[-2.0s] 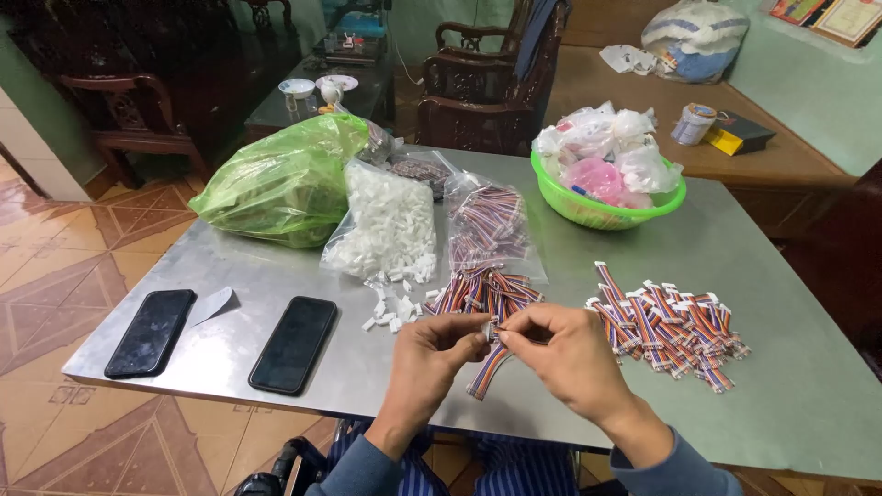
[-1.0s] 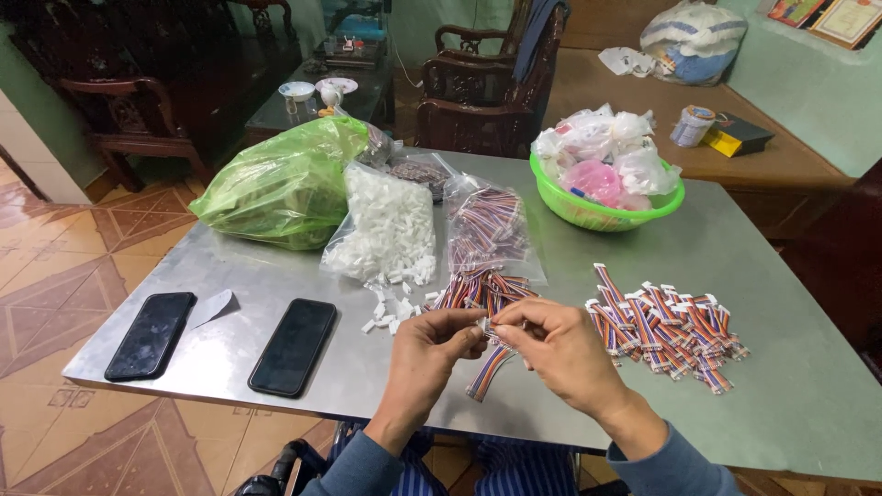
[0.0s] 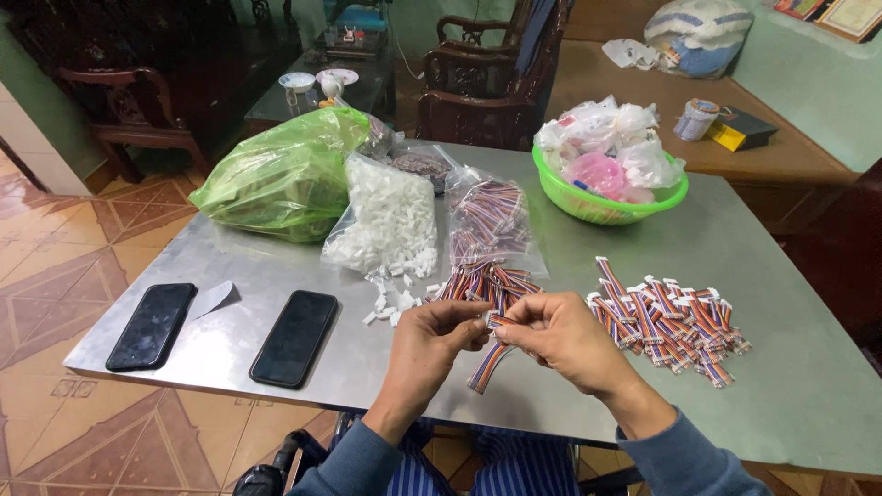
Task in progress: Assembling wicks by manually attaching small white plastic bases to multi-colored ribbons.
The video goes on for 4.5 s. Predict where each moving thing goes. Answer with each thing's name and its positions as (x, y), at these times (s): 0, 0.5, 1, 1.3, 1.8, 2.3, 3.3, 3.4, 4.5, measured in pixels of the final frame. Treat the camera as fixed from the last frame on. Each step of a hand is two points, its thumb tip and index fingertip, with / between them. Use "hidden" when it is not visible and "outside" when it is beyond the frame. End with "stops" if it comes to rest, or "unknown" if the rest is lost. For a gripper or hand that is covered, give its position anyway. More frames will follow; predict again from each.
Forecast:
multi-colored ribbon cable: (504, 322) (506, 321) (505, 318) (506, 320) (505, 320) (508, 322) (505, 338) (506, 342) (508, 333)
left hand: (484, 322)/(492, 308) (487, 320)/(491, 308) (487, 319)/(491, 305) (487, 319)/(493, 306) (485, 317)/(492, 306) (486, 309)/(492, 320) (482, 310)/(488, 328) (475, 306)/(478, 331) (481, 304)/(480, 333)
right hand: (493, 329)/(508, 339) (494, 326)/(506, 337) (496, 327)/(510, 336) (495, 327)/(504, 336) (497, 316)/(500, 334) (496, 324)/(501, 337) (495, 317)/(488, 330) stops

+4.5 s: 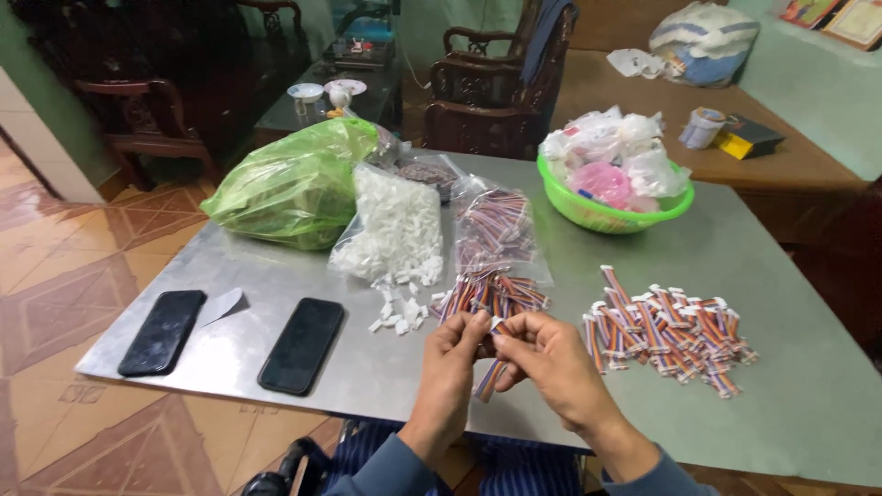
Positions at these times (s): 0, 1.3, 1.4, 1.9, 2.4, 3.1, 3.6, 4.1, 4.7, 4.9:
multi-colored ribbon cable: (514, 342) (515, 341) (515, 342) (513, 354) (527, 365) (527, 370) (520, 366) (513, 365) (531, 334) (608, 323)
multi-colored ribbon cable: (491, 376) (491, 376) (491, 376) (491, 376) (497, 368) (484, 351) (479, 340) (475, 334) (470, 328) (462, 324)
small white plastic connector: (496, 324) (501, 325) (500, 325) (493, 316) (515, 323) (511, 335) (505, 345) (500, 344) (517, 312) (596, 301)
left hand: (487, 312)/(487, 342) (490, 316)/(488, 341) (491, 312)/(488, 337) (482, 304)/(482, 332) (478, 402)/(484, 397) (474, 358)/(492, 369) (500, 341)/(500, 356) (489, 333)/(492, 350) (472, 341)/(457, 330) (463, 337)/(449, 327)
right hand: (491, 337)/(490, 342) (496, 334)/(502, 349) (497, 334)/(498, 345) (497, 335)/(497, 351) (513, 339)/(509, 354) (513, 357)/(515, 369) (503, 365)/(507, 373) (498, 357)/(496, 372) (519, 328)/(518, 320) (603, 311)/(605, 314)

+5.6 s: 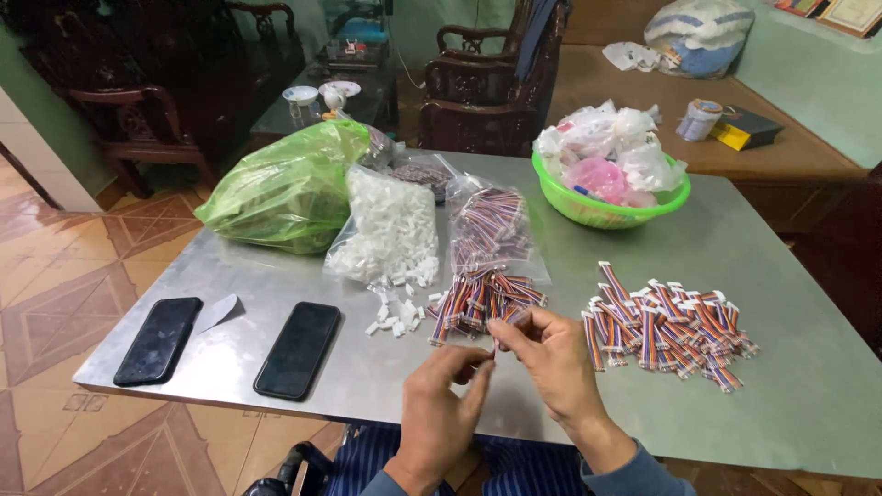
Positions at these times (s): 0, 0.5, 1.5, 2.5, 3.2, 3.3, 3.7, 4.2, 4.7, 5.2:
multi-colored ribbon cable: (495, 344) (487, 336) (502, 383) (488, 351) (501, 322) (500, 323) (505, 311) (505, 320) (501, 324) (498, 320)
small white plastic connector: hidden hidden hidden hidden hidden (383, 319) (480, 314) stops
left hand: (490, 366)/(491, 361) (483, 357)/(485, 367) (503, 339)/(493, 339) (474, 342)/(473, 355) (371, 326)/(366, 330) (385, 326)/(385, 323) (476, 316)/(476, 310) (479, 320)/(482, 312) (473, 319)/(480, 310) (479, 313)/(490, 303)
right hand: (491, 324)/(502, 344) (479, 349)/(485, 355) (484, 360)/(491, 364) (478, 355)/(475, 363) (488, 317)/(494, 334) (487, 318)/(494, 335) (501, 312)/(494, 327) (504, 318)/(498, 327) (499, 326)/(493, 333) (499, 324)/(495, 330)

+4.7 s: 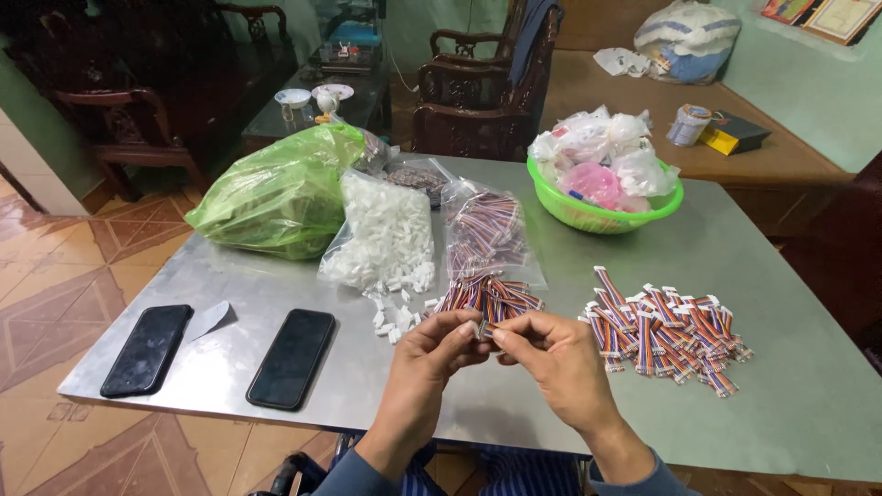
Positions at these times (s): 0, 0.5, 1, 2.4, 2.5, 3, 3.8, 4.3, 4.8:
left hand: (470, 328)/(477, 318) (476, 322)/(487, 311) (477, 324)/(483, 310) (482, 335)/(485, 314) stops

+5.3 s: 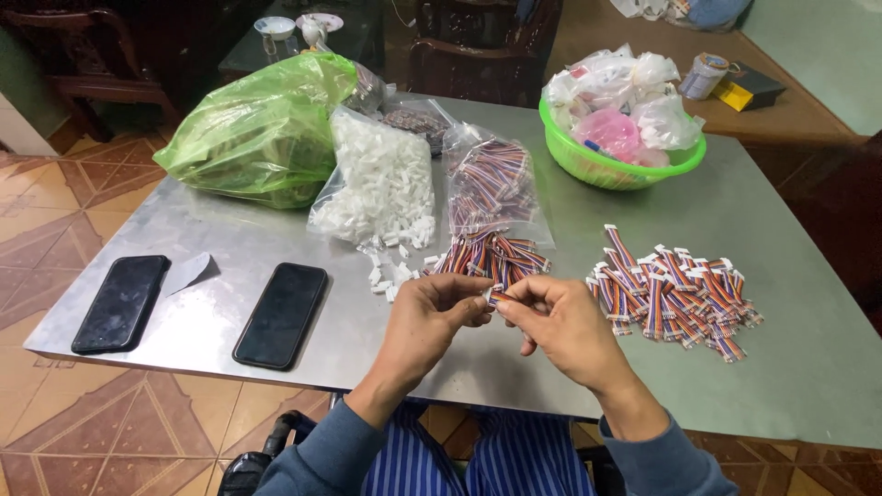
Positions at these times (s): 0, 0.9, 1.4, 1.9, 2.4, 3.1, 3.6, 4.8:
multi-colored ribbon cable: (509, 299) (506, 296) (503, 300) (499, 300) (498, 303) (514, 297) (516, 302) (624, 279)
multi-colored ribbon cable: hidden hidden hidden hidden hidden hidden (445, 274) (463, 275)
small white plastic connector: (492, 293) (492, 288) (490, 289) (486, 289) (484, 291) (498, 264) (506, 261) (627, 267)
left hand: (486, 300)/(491, 281) (488, 287)/(489, 287) (484, 291)/(484, 307) (474, 284)/(482, 300) (474, 291)/(482, 303) (451, 271)/(444, 268) (441, 310)/(433, 281) (469, 302)/(452, 270)
right hand: (505, 309)/(497, 313) (501, 298)/(493, 297) (494, 298)/(489, 309) (483, 304)/(482, 306) (481, 307)/(476, 311) (501, 283)/(500, 286) (500, 286)/(509, 282) (606, 257)/(613, 252)

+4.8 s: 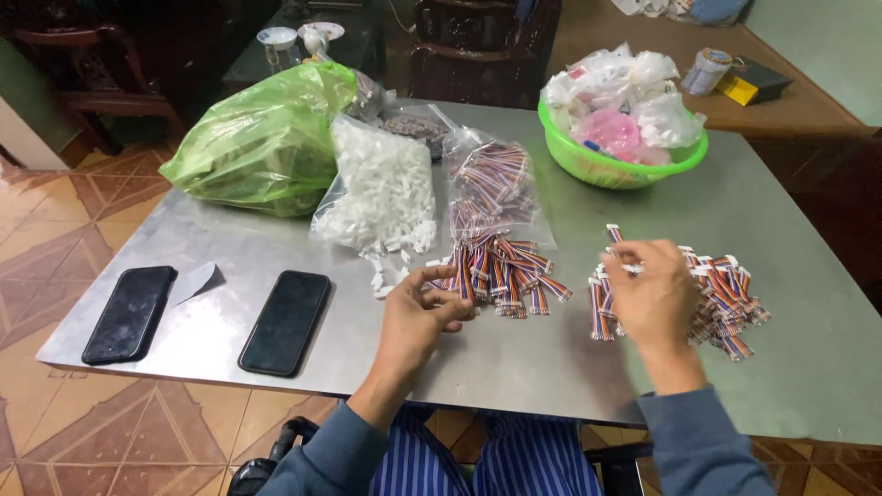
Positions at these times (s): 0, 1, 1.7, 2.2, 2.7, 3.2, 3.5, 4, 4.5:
multi-colored ribbon cable: (464, 280) (509, 332) (472, 315) (508, 301) (497, 305) (506, 299) stops
small white plastic connector: hidden hidden hidden hidden (413, 296) (474, 293) (479, 295) stops
left hand: (471, 306)/(453, 275) (491, 333)/(491, 286) (457, 304)/(455, 311) (418, 312)/(411, 290) (420, 308)/(415, 303) (469, 294)/(475, 282) (474, 296)/(482, 284) stops
right hand: (608, 258)/(615, 253) (493, 305)/(497, 313) (464, 317)/(461, 323) (494, 294)/(496, 298) (486, 308)/(487, 310) (496, 301)/(496, 314) stops

